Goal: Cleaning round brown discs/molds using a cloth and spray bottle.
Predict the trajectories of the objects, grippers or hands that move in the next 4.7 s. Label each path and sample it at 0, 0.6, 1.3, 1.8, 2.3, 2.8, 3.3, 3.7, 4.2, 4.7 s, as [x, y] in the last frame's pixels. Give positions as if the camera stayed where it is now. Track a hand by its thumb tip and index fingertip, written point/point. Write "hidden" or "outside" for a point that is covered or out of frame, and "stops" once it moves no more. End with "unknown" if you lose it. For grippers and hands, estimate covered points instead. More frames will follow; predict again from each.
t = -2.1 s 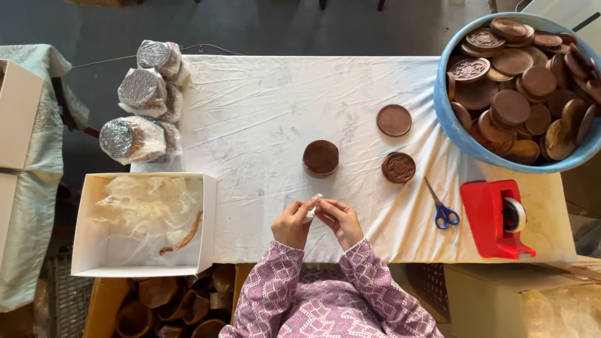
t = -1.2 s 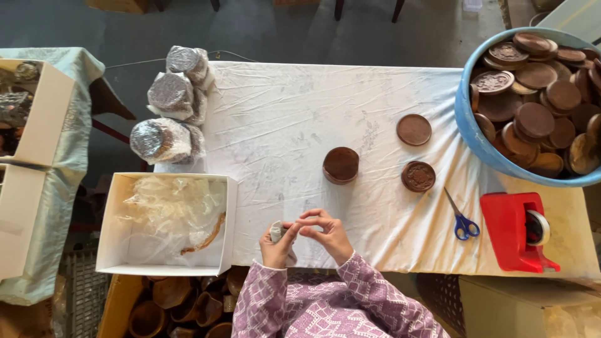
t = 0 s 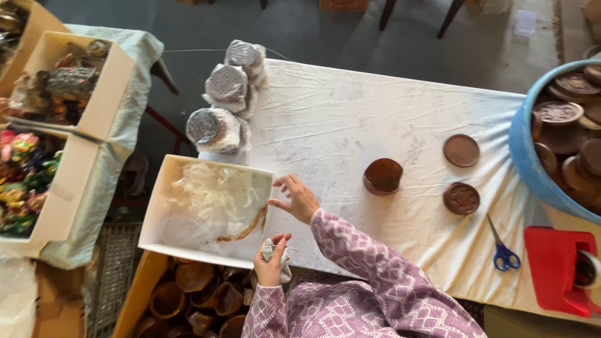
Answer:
white cleaning cloth: [274, 255] [324, 233] [337, 221] [360, 208] [373, 214] [371, 212] [375, 213] [385, 207] [411, 209] [464, 237]
carved round brown wooden disc: hidden hidden [524, 155] [539, 167] [457, 180] [430, 181] [430, 187] [441, 191] stops
left hand: [282, 241]/[281, 235] [333, 220]/[335, 217] [343, 210]/[344, 206] [366, 197]/[368, 194] [381, 204]/[384, 201] [380, 204]/[382, 202] [384, 203]/[386, 201] [387, 195]/[384, 188] [398, 201]/[392, 193] [446, 210]/[440, 170]
right hand: [269, 203]/[276, 187] [435, 236]/[432, 233] [508, 153]/[517, 152] [549, 179]/[560, 179] [443, 189]/[469, 162] [427, 202]/[421, 172] [425, 207]/[418, 178] [418, 197]/[408, 186] [435, 216]/[415, 205] [475, 237]/[466, 229]

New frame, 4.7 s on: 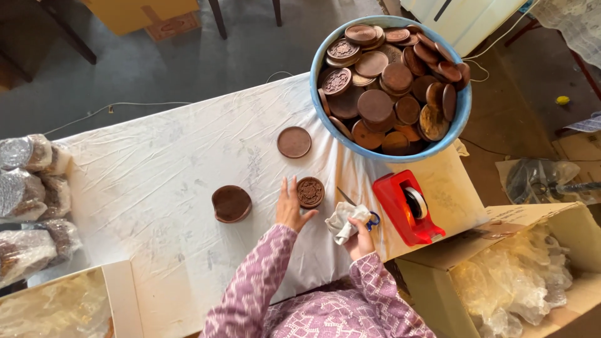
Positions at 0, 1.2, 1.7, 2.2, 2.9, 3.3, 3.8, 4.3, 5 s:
white cleaning cloth: [345, 222] [248, 234] [227, 244] [211, 256] [226, 224] [227, 232] [232, 230] [236, 235] [248, 239]
carved round brown wooden disc: [310, 192] hidden [242, 221] [221, 225] hidden hidden hidden hidden [245, 237]
left hand: [314, 208]/[292, 175] [240, 238]/[256, 225] [223, 238]/[240, 224] [194, 240]/[215, 225] [228, 232]/[243, 223] [223, 235]/[238, 228] [229, 233]/[243, 225] [229, 233]/[240, 225] outside
right hand: [351, 218]/[345, 212] [264, 240]/[252, 231] [233, 261]/[221, 240] [217, 276]/[203, 254] [229, 243]/[218, 221] [229, 254]/[215, 233] [237, 247]/[226, 226] [239, 256]/[229, 233] [245, 244]/[245, 230]

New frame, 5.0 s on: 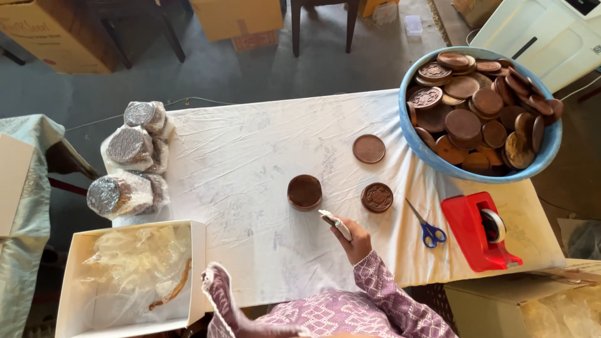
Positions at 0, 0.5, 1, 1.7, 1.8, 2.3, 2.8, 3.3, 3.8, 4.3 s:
white cleaning cloth: [336, 224] [341, 220] [328, 215] [309, 218] [316, 207] [316, 210] [328, 208] [343, 201] [340, 214] [319, 223]
carved round brown wooden disc: [331, 223] [335, 220] [319, 229] hidden hidden hidden hidden hidden [322, 208] [324, 204]
left hand: [360, 317]/[395, 296] [377, 324]/[398, 308] [298, 207]/[312, 190] [292, 202]/[319, 190] [300, 204]/[325, 193] [301, 200]/[326, 187] [310, 200]/[324, 185] [332, 203]/[336, 185] [310, 199]/[304, 184] [292, 197]/[321, 187]
right hand: [333, 228]/[335, 215] [336, 225]/[339, 213] [339, 214]/[328, 214] [314, 239]/[310, 214] [319, 228]/[315, 201] [323, 217]/[315, 196] [330, 205]/[327, 182] [347, 198]/[335, 192] [337, 206]/[333, 208] [315, 229]/[318, 201]

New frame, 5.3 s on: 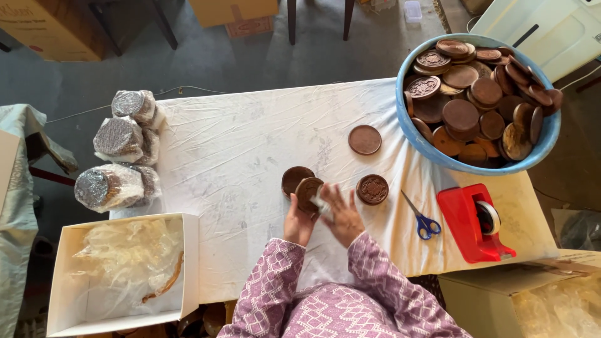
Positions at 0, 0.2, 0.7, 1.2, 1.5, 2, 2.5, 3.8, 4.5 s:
white cleaning cloth: [322, 204] [318, 195] [340, 180] [343, 198] [310, 214] [337, 196] [336, 224] [376, 200] [368, 186]
carved round brown wooden disc: [310, 194] [317, 195] [338, 198] [325, 214] [327, 206] [324, 209] [320, 212] [298, 180] [298, 180]
left hand: [292, 195]/[310, 187] [309, 201]/[323, 192] [331, 208]/[330, 187] [317, 205]/[313, 187] [297, 201]/[320, 189] [344, 223]/[329, 191] [324, 234]/[309, 197] [290, 206]/[269, 194] [290, 218]/[288, 207]
right hand: [317, 219]/[315, 194] [317, 204]/[321, 179] [343, 189]/[340, 174] [335, 200]/[335, 194] [311, 223]/[314, 197] [346, 201]/[330, 195] [336, 209]/[331, 207] [376, 193]/[373, 191] [352, 200]/[369, 173]

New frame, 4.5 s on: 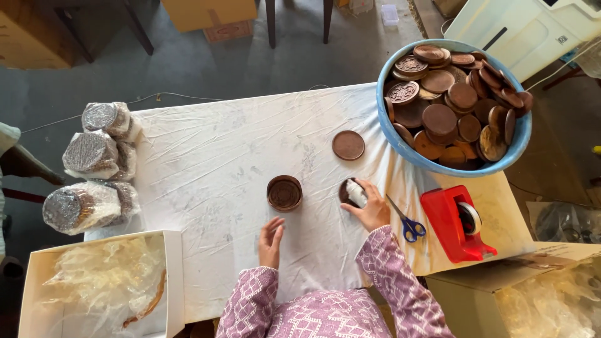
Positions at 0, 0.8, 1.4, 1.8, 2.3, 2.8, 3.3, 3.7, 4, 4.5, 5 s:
white cleaning cloth: [356, 192] [301, 227] [314, 213] [303, 231] [293, 232] [294, 219] [322, 200] [326, 208] [299, 224] [295, 225] [316, 225]
carved round brown wooden disc: [352, 192] [304, 213] [307, 218] [307, 210] [309, 213] [313, 208] [315, 208] [306, 218] [309, 216] stops
left hand: [279, 226]/[277, 216] [287, 202]/[315, 192] [295, 204]/[316, 194] [291, 200]/[312, 188] [289, 206]/[312, 193] [298, 203]/[309, 190] [318, 207]/[306, 186] [293, 202]/[306, 189] [282, 199]/[310, 190] [284, 201]/[311, 192] [313, 214]/[310, 189]
right hand: [341, 207]/[357, 180] [307, 239]/[304, 214] [317, 222]/[316, 198] [308, 238]/[304, 213] [301, 241]/[298, 216] [301, 229]/[299, 202] [333, 199]/[314, 196] [321, 205]/[319, 199] [296, 238]/[302, 203] [299, 237]/[298, 209] [327, 201]/[310, 196]

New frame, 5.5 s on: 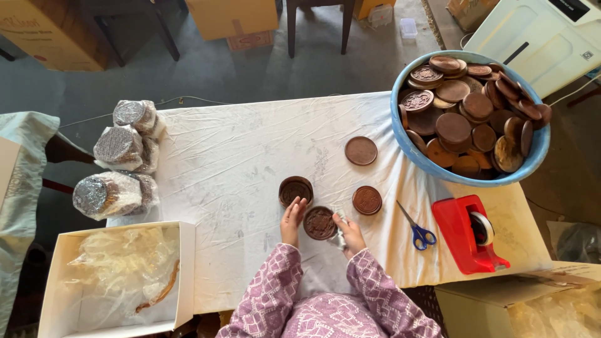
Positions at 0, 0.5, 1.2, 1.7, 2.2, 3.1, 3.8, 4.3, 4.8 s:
white cleaning cloth: [339, 230] [299, 221] [307, 220] [333, 226] [336, 211] [300, 222] [331, 203] [338, 219] [297, 223]
carved round brown wooden disc: [320, 223] [320, 210] [308, 208] [328, 212] [313, 214] [320, 208] [331, 216] [321, 211] [319, 212]
left hand: [296, 204]/[301, 197] [298, 206]/[319, 196] [296, 205]/[313, 194] [332, 217]/[326, 195] [292, 203]/[302, 197] [293, 208]/[318, 200] [340, 232]/[333, 206] [317, 214]/[302, 194] [293, 206]/[315, 195]
right hand: [334, 214]/[328, 216] [303, 227]/[303, 203] [310, 225]/[313, 201] [337, 200]/[321, 196] [329, 207]/[328, 202] [302, 229]/[303, 204] [344, 196]/[329, 197] [335, 207]/[330, 204] [298, 231]/[299, 207]

